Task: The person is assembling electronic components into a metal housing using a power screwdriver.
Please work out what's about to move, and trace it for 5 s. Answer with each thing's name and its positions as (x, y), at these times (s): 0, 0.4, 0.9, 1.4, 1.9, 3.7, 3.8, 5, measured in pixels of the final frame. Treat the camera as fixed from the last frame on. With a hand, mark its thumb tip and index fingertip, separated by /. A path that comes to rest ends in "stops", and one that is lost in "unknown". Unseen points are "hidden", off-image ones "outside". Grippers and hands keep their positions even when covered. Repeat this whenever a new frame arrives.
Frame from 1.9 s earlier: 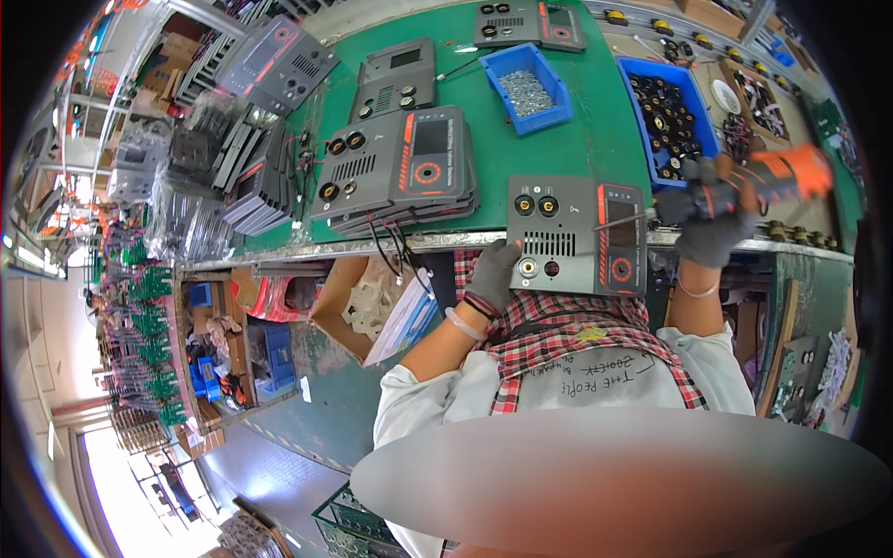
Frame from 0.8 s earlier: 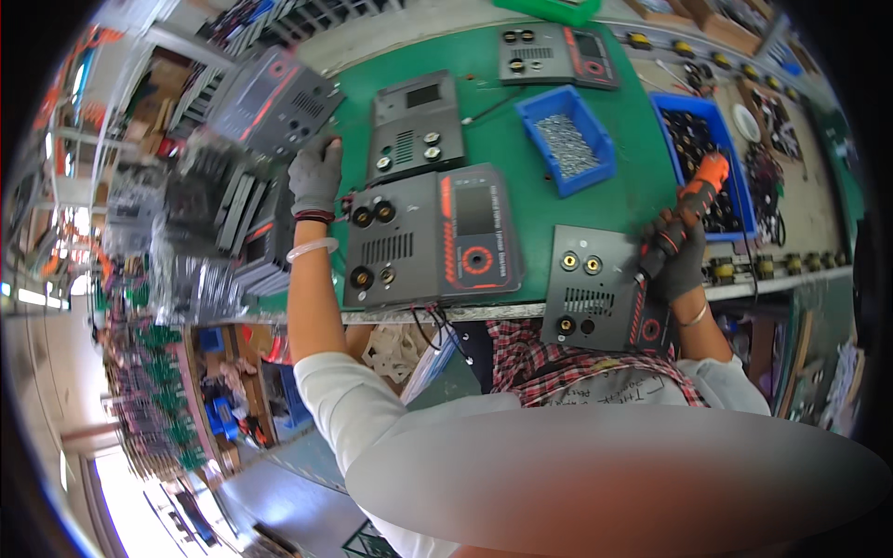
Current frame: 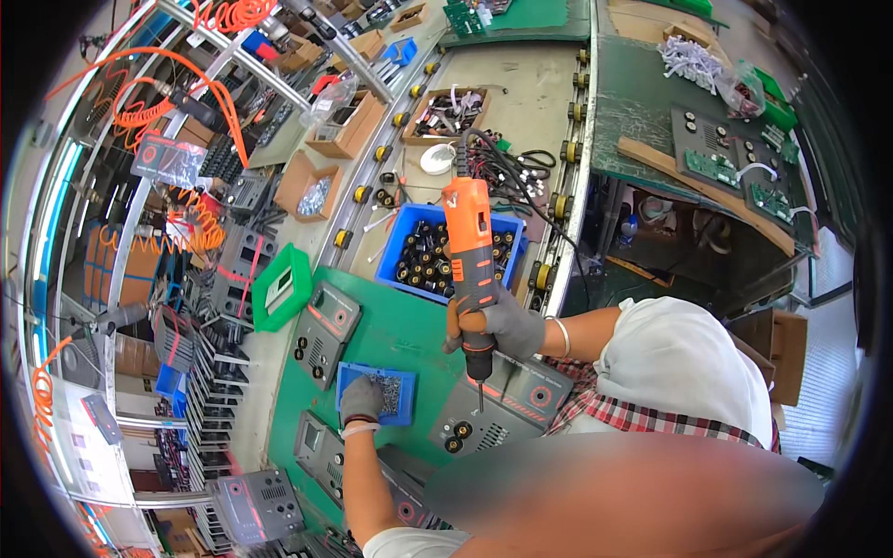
orange and black power screwdriver: (472, 265) (520, 255) (526, 309) (559, 300) (500, 311) (457, 312) (453, 305) (452, 355)
gray panel with orange markings: (500, 405) (500, 405) (500, 405) (500, 405) (500, 405) (500, 405) (500, 405) (497, 429)
round connector with black cable: hidden hidden hidden hidden hidden (496, 555) (505, 546) (509, 456)
left hand: (376, 384)/(369, 384) (415, 427)/(419, 433) (457, 443)/(462, 439) (467, 443)/(484, 440) (357, 543)/(350, 542) outside (500, 556)/(499, 548) (508, 467)/(501, 454)
right hand: (469, 323)/(443, 267) (489, 323)/(467, 278) (504, 408)/(457, 319) (527, 403)/(501, 393) (513, 332)/(454, 262) (462, 305)/(446, 310) (455, 302)/(441, 308) (440, 348)/(438, 351)

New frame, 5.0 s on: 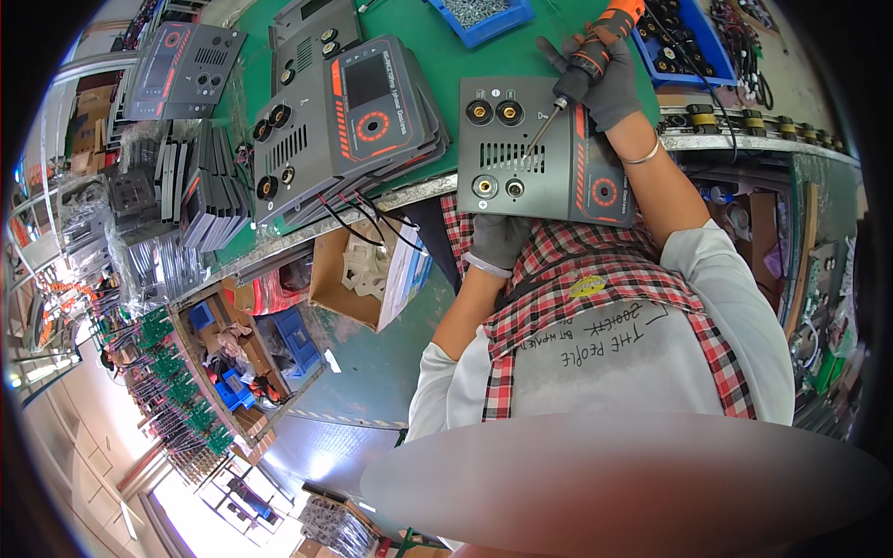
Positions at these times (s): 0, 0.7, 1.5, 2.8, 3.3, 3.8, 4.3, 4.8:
orange and black power screwdriver: (597, 49) (598, 51) (620, 96) (684, 78) hidden (830, 132) (834, 147) (774, 102)
gray panel with orange markings: (544, 151) (539, 153) (526, 153) (550, 140) (555, 141) (555, 141) (555, 141) (525, 138)
round connector with black cable: (515, 187) (511, 191) (514, 185) (530, 171) hidden hidden hidden hidden
left hand: (502, 196)/(508, 178) (502, 220)/(512, 181) (503, 206)/(510, 166) (525, 197)/(513, 183) (484, 56)/(476, 54) (443, 14)/(434, 11) outside (522, 170)/(502, 173)
right hand: (599, 32)/(588, 32) (597, 34)/(587, 33) (533, 155)/(531, 141) (561, 127)/(550, 34) (763, 117)/(738, 86) unknown

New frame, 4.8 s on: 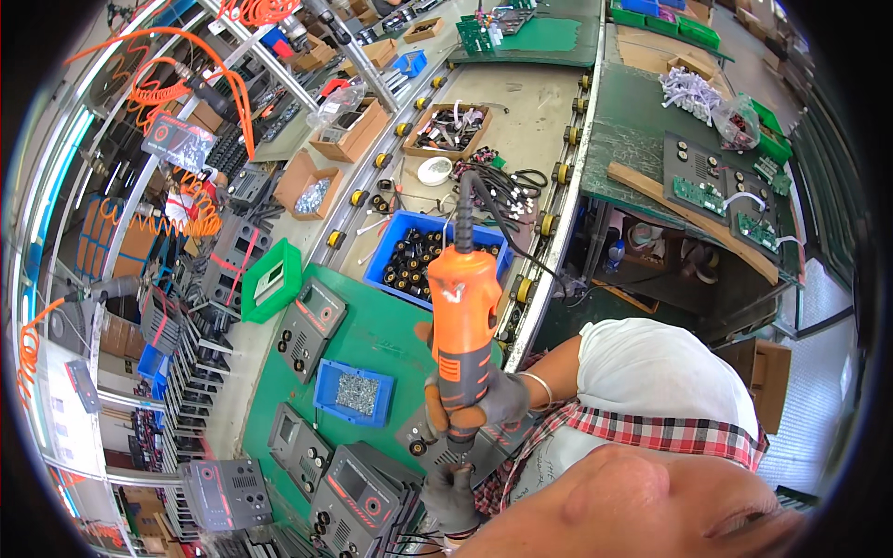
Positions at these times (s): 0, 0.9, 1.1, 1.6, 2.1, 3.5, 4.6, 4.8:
orange and black power screwdriver: (462, 339) (449, 369) (442, 365) (443, 397) (476, 384) (454, 400) (493, 365) (443, 405)
gray panel with orange markings: (453, 439) (446, 437) (443, 440) (433, 438) (438, 440) (430, 442) (429, 433) (414, 474)
left hand: (463, 461)/(458, 469) (484, 466)/(475, 468) (487, 473)/(478, 474) (483, 465)/(474, 472) (471, 465)/(464, 464) (473, 470)/(466, 479) (472, 478)/(453, 474) (475, 496)/(467, 499)
right hand: (455, 425)/(416, 340) (454, 455)/(443, 444) (454, 454)/(437, 439) (455, 479)/(440, 467) (453, 470)/(450, 464) (445, 477)/(446, 469) (459, 466)/(445, 452) (444, 452)/(443, 443)

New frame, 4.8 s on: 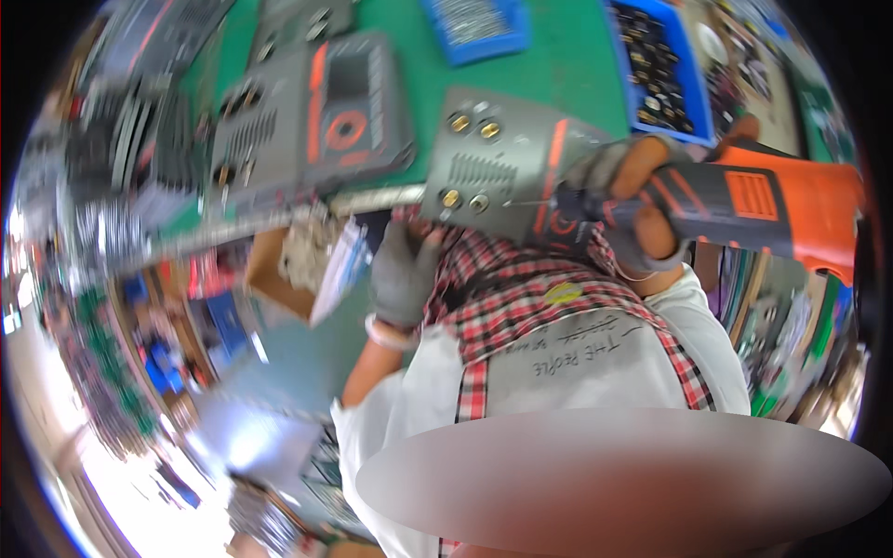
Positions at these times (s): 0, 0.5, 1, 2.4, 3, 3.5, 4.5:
orange and black power screwdriver: (726, 206) (610, 173) (574, 178) (799, 262) (634, 89) (634, 87) (807, 277)
gray panel with orange markings: (513, 165) (476, 165) (480, 162) (283, 108) (300, 102) stops
gray panel with orange markings: (300, 28) (300, 28) (300, 28) (300, 28) (300, 28) outside (562, 203)
round connector with black cable: (479, 204) (483, 197) (485, 195) (242, 150) hidden hidden (238, 153)
left hand: (439, 234)/(423, 225) (483, 233)/(487, 214) (478, 217)/(489, 198) (228, 170)/(247, 166) (230, 65)/(228, 73) outside (547, 127)/(553, 110)
right hand: (622, 212)/(611, 193) (481, 212)/(486, 200) (462, 231)/(459, 213) (780, 238)/(771, 185) (623, 91)/(612, 87) (622, 90)/(605, 91) (812, 302)/(830, 238)

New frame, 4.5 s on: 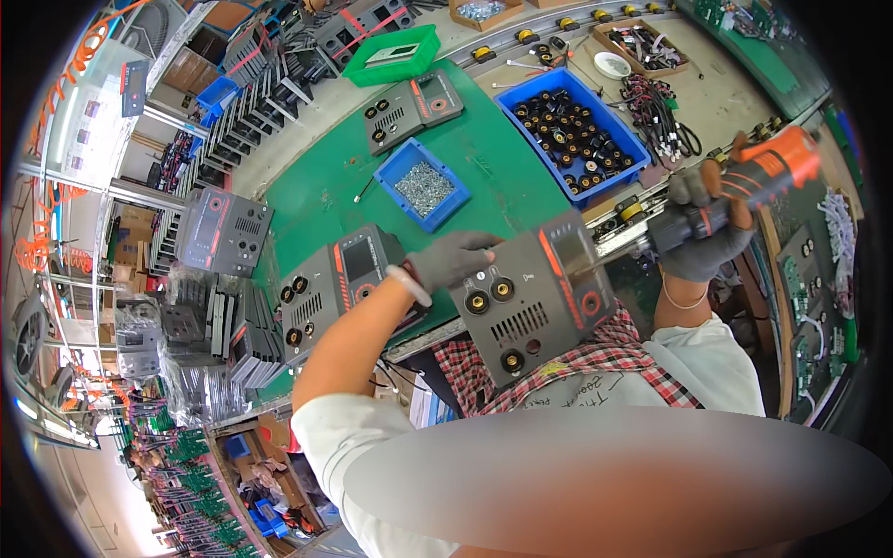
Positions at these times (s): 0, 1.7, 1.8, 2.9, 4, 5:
orange and black power screwdriver: (733, 193) (714, 172) (707, 179) (634, 203) (591, 171) (598, 172)
left hand: (489, 252)/(497, 235) (470, 200)/(462, 200) (521, 266)/(515, 265) (525, 307)/(512, 301) (265, 298)/(261, 300) (458, 393)/(465, 390)
right hand: (745, 208)/(732, 133) (664, 190)/(657, 156) (651, 206)/(656, 159) (610, 237)/(604, 148) (574, 201)/(562, 176) (614, 169)/(588, 162)

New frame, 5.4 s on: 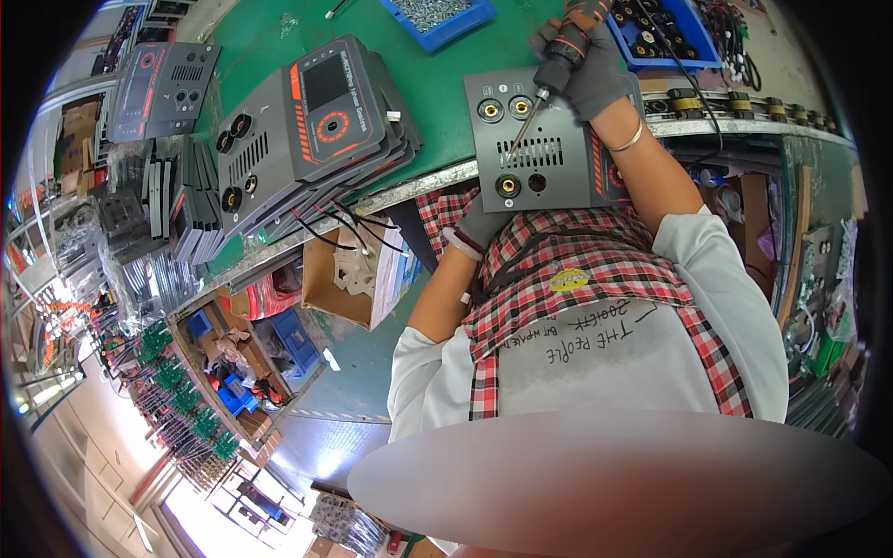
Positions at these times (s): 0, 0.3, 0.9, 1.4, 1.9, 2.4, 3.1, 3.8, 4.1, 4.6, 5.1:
orange and black power screwdriver: (575, 31) (572, 32) (567, 40) (565, 39) (563, 40) (579, 29) (644, 39) (695, 120) (698, 107) (678, 114) (655, 119)
right hand: (579, 19)/(564, 17) (584, 20)/(565, 19) (581, 17)/(557, 20) (583, 17)/(558, 18) (579, 17)/(554, 19) (580, 17)/(567, 15) (643, 38)/(617, 24) (596, 158)/(597, 146) (604, 139)/(596, 122) (573, 155)/(585, 150) (545, 163)/(544, 153)

